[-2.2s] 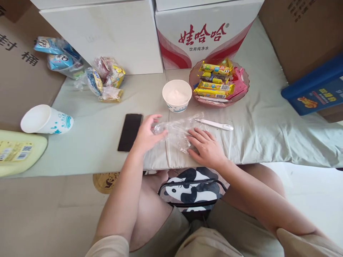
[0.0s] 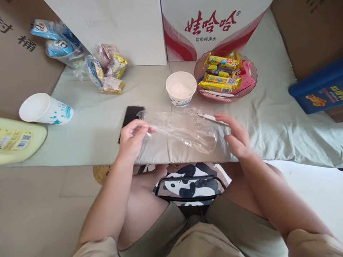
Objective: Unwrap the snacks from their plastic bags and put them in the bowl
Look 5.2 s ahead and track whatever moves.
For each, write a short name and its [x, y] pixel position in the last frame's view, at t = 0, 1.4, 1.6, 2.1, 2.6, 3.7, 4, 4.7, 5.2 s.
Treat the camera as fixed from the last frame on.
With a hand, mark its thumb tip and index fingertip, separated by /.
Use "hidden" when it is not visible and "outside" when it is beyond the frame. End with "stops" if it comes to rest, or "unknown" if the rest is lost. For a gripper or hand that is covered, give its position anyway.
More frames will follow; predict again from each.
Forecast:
clear plastic wrap: [180, 131] [188, 131] [186, 133] [187, 134] [189, 131] [193, 122] [189, 127] [191, 143] [183, 158]
left hand: [151, 125]/[149, 129] [159, 124]/[157, 128] [158, 125]/[157, 124] [162, 124]/[160, 118] [159, 119]/[154, 113] [159, 123]/[154, 119] [163, 128]/[156, 113] [165, 135]/[169, 113] [158, 126]/[160, 109]
right hand: [220, 134]/[211, 120] [221, 117]/[220, 121] [217, 122]/[219, 115] [217, 124]/[215, 115] [226, 118]/[221, 114] [233, 113]/[234, 113] [226, 118]/[228, 115] [208, 128]/[204, 117] [182, 153]/[185, 152]

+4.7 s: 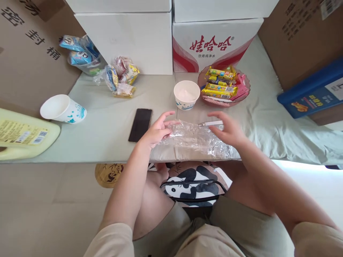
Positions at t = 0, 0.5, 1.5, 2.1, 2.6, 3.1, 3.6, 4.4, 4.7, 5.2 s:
clear plastic wrap: [196, 140] [190, 152] [199, 132] [193, 137] [196, 130] [195, 124] [196, 125] [192, 124] [196, 118] [197, 123]
left hand: [173, 132]/[176, 114] [169, 122]/[168, 110] [188, 125]/[184, 125] [184, 129]/[179, 121] [186, 126]/[186, 120] [190, 126]/[185, 119] [189, 125]/[186, 123] [180, 125]/[176, 122] [175, 119]/[172, 117] [200, 130]/[196, 121]
right hand: [210, 127]/[207, 117] [189, 148]/[191, 147] [212, 126]/[215, 131] [201, 128]/[206, 113] [204, 124]/[205, 125] [201, 126]/[203, 127] [204, 124]/[202, 121] [202, 125]/[205, 116] [208, 124]/[211, 125] [201, 129]/[202, 132]

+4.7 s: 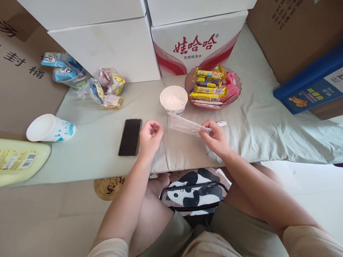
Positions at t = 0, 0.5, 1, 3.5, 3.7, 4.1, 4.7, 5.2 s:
clear plastic wrap: [185, 126] [186, 132] [185, 136] hidden hidden hidden hidden hidden
clear plastic snack wrap: [92, 90] [92, 90] [92, 90] [119, 103] [172, 133] [177, 125] [174, 117] [172, 119]
blue and yellow snack bundle: [96, 91] [96, 91] [96, 91] [124, 103] [174, 131] [177, 124] [173, 117] [171, 118]
white utility knife: [220, 124] [220, 124] [220, 124] [220, 124] [220, 124] [220, 124] [203, 125] [183, 129]
left hand: [163, 129]/[160, 128] [190, 140]/[186, 129] [183, 135]/[184, 135] [172, 140]/[179, 139] [164, 125]/[173, 129] [186, 132]/[179, 118] [179, 127]/[163, 115] [174, 132]/[168, 119]
right hand: [198, 132]/[202, 133] [190, 139]/[193, 142] [186, 139]/[190, 135] [144, 115]/[141, 109] [192, 139]/[194, 134] [191, 142]/[187, 137] [209, 132]/[205, 130] [188, 141]/[184, 142]

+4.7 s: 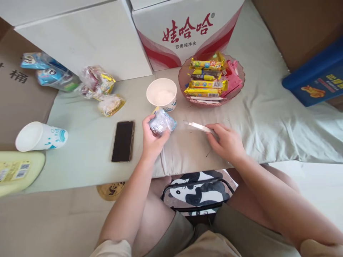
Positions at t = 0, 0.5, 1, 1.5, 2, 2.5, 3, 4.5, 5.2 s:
clear plastic snack wrap: [162, 122] [165, 123] [151, 124] [174, 136] [174, 141] [172, 137] [178, 139] [177, 154] [175, 148]
blue and yellow snack bundle: [162, 121] [164, 122] [150, 124] [173, 134] [176, 143] [180, 139] [178, 139] [178, 140] [216, 123]
white utility knife: [199, 126] [179, 134] [175, 140] [198, 122] [204, 126] stops
left hand: [172, 130]/[155, 117] [169, 135]/[160, 121] [155, 134]/[139, 120] [176, 145]/[169, 131] [168, 138]/[165, 132] [150, 135]/[148, 133] [155, 134]/[156, 133] [166, 142]/[167, 144] [155, 138]/[148, 140]
right hand: [207, 133]/[203, 130] [182, 145]/[179, 146] [178, 148]/[176, 148] [205, 126]/[202, 122] [184, 145]/[180, 135] [204, 129]/[200, 123] [205, 129]/[200, 128] [186, 150]/[178, 137] [211, 125]/[217, 113]

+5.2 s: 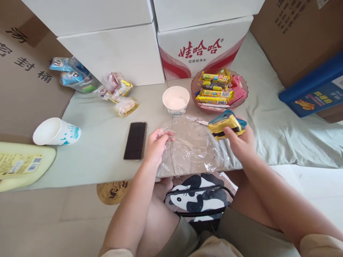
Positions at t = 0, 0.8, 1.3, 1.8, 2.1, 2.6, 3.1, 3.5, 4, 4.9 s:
clear plastic snack wrap: [188, 146] [196, 146] [193, 147] [193, 148] [192, 148] [188, 142] [183, 138] [190, 136] [187, 148] [177, 139]
blue and yellow snack bundle: [227, 125] [237, 91] stops
white utility knife: [202, 121] [202, 121] [202, 121] [202, 121] [202, 121] [202, 121] [202, 121] [202, 121] [218, 122] [228, 121]
left hand: [170, 136]/[163, 138] [172, 137]/[173, 138] [172, 138]/[173, 139] [171, 139]/[171, 140] [171, 138]/[170, 140] [171, 138]/[171, 139] [168, 131]/[160, 133] [163, 133]/[157, 122] [160, 132]/[157, 129] [151, 127]/[147, 125]
right hand: [222, 126]/[227, 117] [232, 86]/[236, 70] [234, 95]/[231, 81] [235, 91]/[236, 77] [233, 89]/[233, 85] [219, 131]/[208, 111] [210, 144]/[209, 146] [222, 141]/[220, 140] [227, 126]/[224, 121] [206, 153]/[205, 155]

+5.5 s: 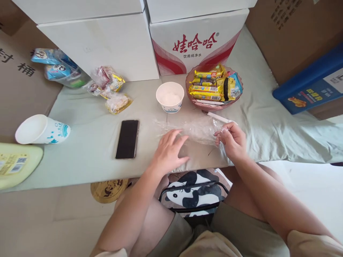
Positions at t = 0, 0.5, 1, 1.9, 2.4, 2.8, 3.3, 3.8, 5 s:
clear plastic snack wrap: [194, 131] [180, 140] [178, 148] [181, 156] [178, 154] [179, 156] [184, 150] [186, 140] [185, 137]
left hand: [186, 157]/[188, 141] [146, 135]/[147, 138] [166, 162]/[166, 163] [169, 141]/[168, 131] [154, 129]/[149, 125] [167, 137]/[164, 130] [171, 151]/[168, 150] [170, 157]/[174, 154] [155, 128]/[155, 130]
right hand: [220, 128]/[222, 132] [207, 160]/[205, 142] [207, 149]/[200, 150] [205, 153]/[204, 157] [205, 152]/[204, 157] [206, 152]/[205, 157] [209, 145]/[207, 149] [213, 137]/[214, 140] [216, 129]/[213, 130]

